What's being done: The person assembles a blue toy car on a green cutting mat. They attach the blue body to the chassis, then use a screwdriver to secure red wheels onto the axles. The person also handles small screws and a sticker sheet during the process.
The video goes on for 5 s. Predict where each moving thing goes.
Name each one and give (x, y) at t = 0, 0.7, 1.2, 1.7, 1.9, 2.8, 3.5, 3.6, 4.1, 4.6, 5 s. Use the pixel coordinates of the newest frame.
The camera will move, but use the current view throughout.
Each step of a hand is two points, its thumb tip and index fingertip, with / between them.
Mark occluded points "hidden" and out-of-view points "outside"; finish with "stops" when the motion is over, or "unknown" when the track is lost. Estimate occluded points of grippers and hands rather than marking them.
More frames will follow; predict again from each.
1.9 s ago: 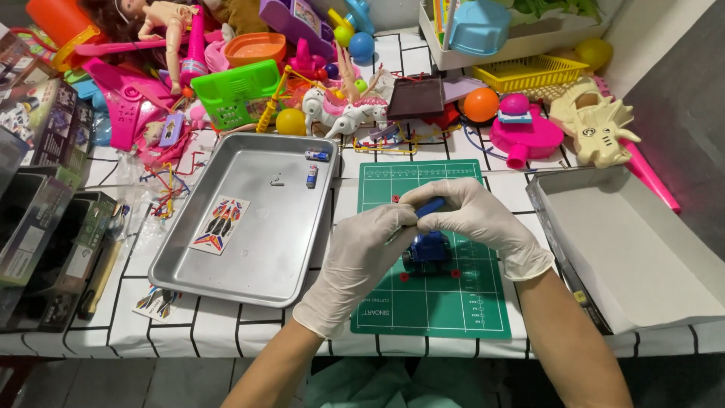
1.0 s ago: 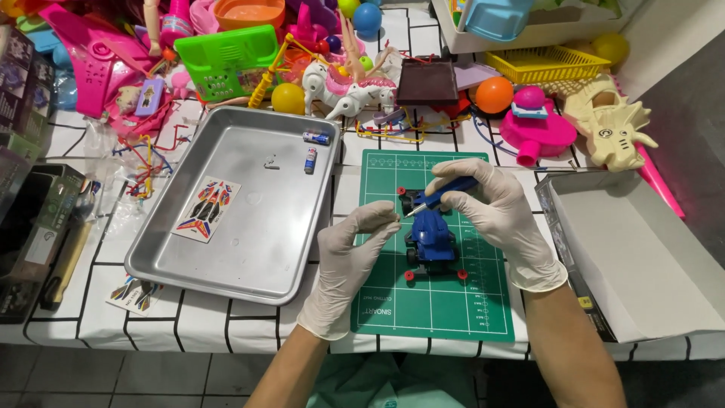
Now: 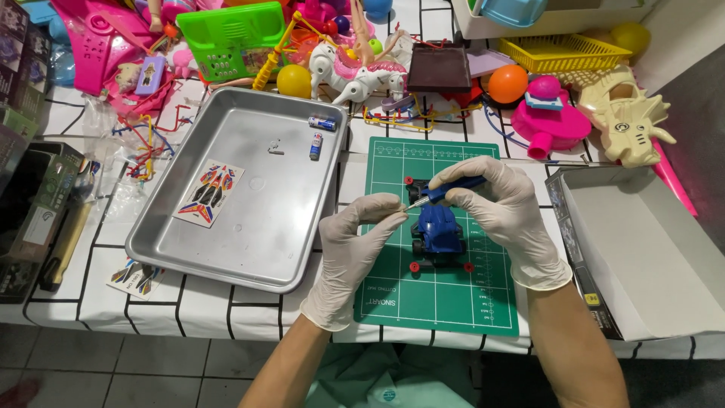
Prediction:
blue-handled screwdriver: (449, 188) (441, 190) (441, 190) (450, 198) (439, 225) (427, 240) (425, 245) (426, 245) (426, 245) (418, 245) (420, 250)
small metal screw: (406, 209) (398, 207) (397, 209) (411, 230) (412, 259) (411, 262) (409, 263) (410, 263) hidden hidden hidden
left hand: (409, 215)/(399, 199) (401, 208)/(393, 201) (405, 210)/(396, 198) (392, 242)/(388, 211) (414, 280)/(401, 231) (414, 270)/(405, 229) (413, 269)/(406, 231) (412, 269)/(407, 233) (415, 271)/(413, 261) stops
right hand: (441, 191)/(441, 176) (428, 202)/(435, 179) (427, 202)/(435, 180) (439, 210)/(440, 166) (431, 237)/(418, 213) (424, 251)/(405, 236) (428, 250)/(403, 240) (428, 250)/(401, 239) (430, 251)/(410, 239) (425, 246)/(401, 230) (425, 252)/(410, 240)

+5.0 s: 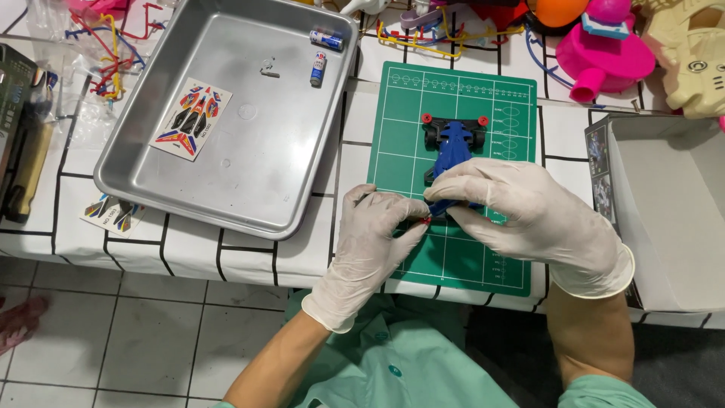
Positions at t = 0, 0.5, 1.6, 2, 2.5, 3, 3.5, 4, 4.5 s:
blue-handled screwdriver: (442, 205) (436, 218) hidden hidden hidden hidden (438, 220) (499, 161) (533, 90)
left hand: (425, 225)/(424, 214) (425, 222)/(426, 216) (424, 223)/(420, 225) (426, 218)/(410, 229) (427, 220)/(424, 225) (426, 220)/(423, 223) (425, 229)/(429, 217) (404, 227)/(406, 204) (261, 71)/(272, 63)
right hand: (447, 207)/(432, 193) (448, 211)/(432, 200) (445, 224)/(447, 225) (448, 219)/(437, 222) (460, 214)/(447, 222) (456, 216)/(443, 223) (453, 226)/(454, 222) (492, 176)/(477, 155) (512, 90)/(511, 74)

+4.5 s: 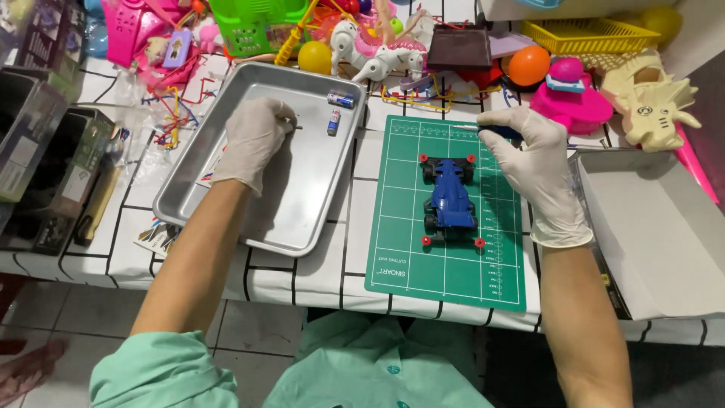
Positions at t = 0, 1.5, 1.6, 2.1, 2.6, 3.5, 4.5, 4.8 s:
blue-handled screwdriver: (498, 130) (499, 143) (495, 147) (480, 159) stops
left hand: (285, 126)/(293, 119) (442, 170)/(449, 157) (447, 172)/(446, 152) (438, 170)/(444, 157) (439, 165)/(442, 155) (440, 164)/(444, 147) (435, 161)/(439, 146) (438, 163)/(438, 146)
right hand: (483, 131)/(480, 119) (481, 144)/(477, 133) (481, 147)/(478, 137) (472, 161)/(465, 155) (465, 158)/(460, 152) (470, 163)/(467, 151) stops

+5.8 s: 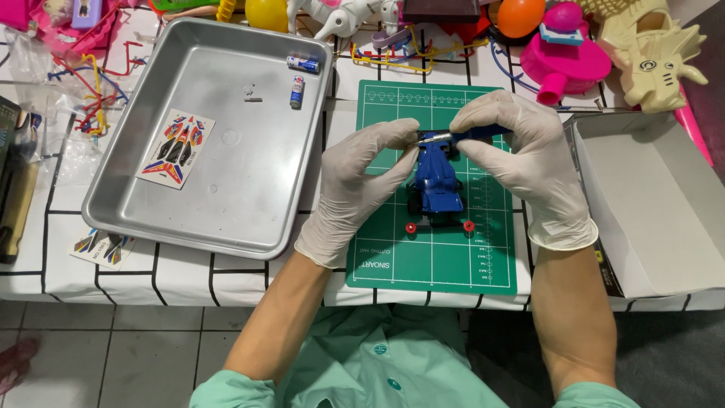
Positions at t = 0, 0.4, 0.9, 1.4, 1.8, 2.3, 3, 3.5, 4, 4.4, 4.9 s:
blue-handled screwdriver: (468, 134) (464, 123) (433, 110) (419, 111) (417, 114) (413, 112) (412, 113) (411, 112) (413, 113) stops
small metal screw: (417, 143) (413, 133) (403, 127) stops
left hand: (418, 143)/(423, 131) (387, 138)/(392, 100) (400, 141)/(399, 103) (400, 138)/(400, 103) (400, 135)/(402, 108) (391, 140)/(401, 108) (388, 143)/(401, 113) stops
right hand: (457, 140)/(453, 127) (460, 128)/(457, 115) (434, 111)/(417, 109) (419, 117)/(407, 114) (415, 118)/(403, 117) (417, 115)/(400, 102) (417, 121)/(397, 107) (413, 118)/(396, 103) (401, 123)/(404, 105) (402, 124)/(404, 104) (406, 127)/(403, 110)

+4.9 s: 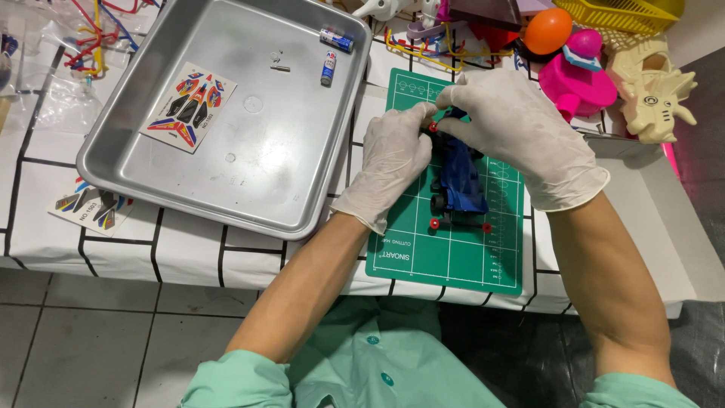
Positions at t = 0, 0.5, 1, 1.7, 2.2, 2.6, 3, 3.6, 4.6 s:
blue-handled screwdriver: (454, 113) (452, 114) (454, 111) (504, 110) (548, 117) (555, 114) (568, 115) (564, 121) (553, 125)
left hand: (417, 136)/(434, 109) (417, 136)/(432, 114) (419, 136)/(435, 111) (417, 139)/(441, 100) (255, 51)/(264, 39) (266, 54)/(272, 49) (308, 36)/(309, 15) (499, 106)/(496, 93) (494, 107)/(495, 101)
right hand: (444, 122)/(443, 105) (454, 122)/(437, 109) (452, 126)/(448, 105) (484, 117)/(481, 99) (524, 111)/(530, 96) (532, 108)/(540, 93) (540, 109)/(547, 94) (541, 116)/(551, 97) (525, 117)/(534, 106)

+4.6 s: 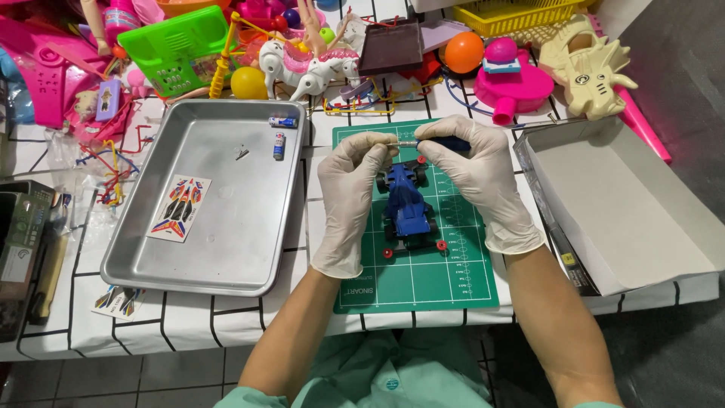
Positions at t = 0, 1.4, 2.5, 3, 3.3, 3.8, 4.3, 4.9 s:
blue-handled screwdriver: (443, 143) (461, 138) (443, 149) (440, 148) (439, 146) (429, 143) (426, 141) (432, 142)
blue toy car: (407, 206) (409, 208) (411, 211) (412, 212) (414, 212) (414, 214) (415, 215) (420, 216)
small metal screw: (393, 144) (422, 151) (413, 158) (412, 159) (412, 158) (406, 161) hidden hidden
left hand: (388, 144)/(388, 139) (404, 158)/(409, 149) (408, 166)/(423, 154) (411, 169)/(426, 155) (413, 165)/(422, 156) (412, 164)/(418, 161) (416, 164)/(419, 158) (418, 167)/(425, 162)
right hand: (417, 144)/(418, 133) (449, 145)/(443, 137) (441, 149)/(428, 150) (438, 148)/(425, 150) (435, 150)/(424, 147) (422, 146)/(413, 145) (405, 149)/(413, 136) (420, 151)/(422, 141)

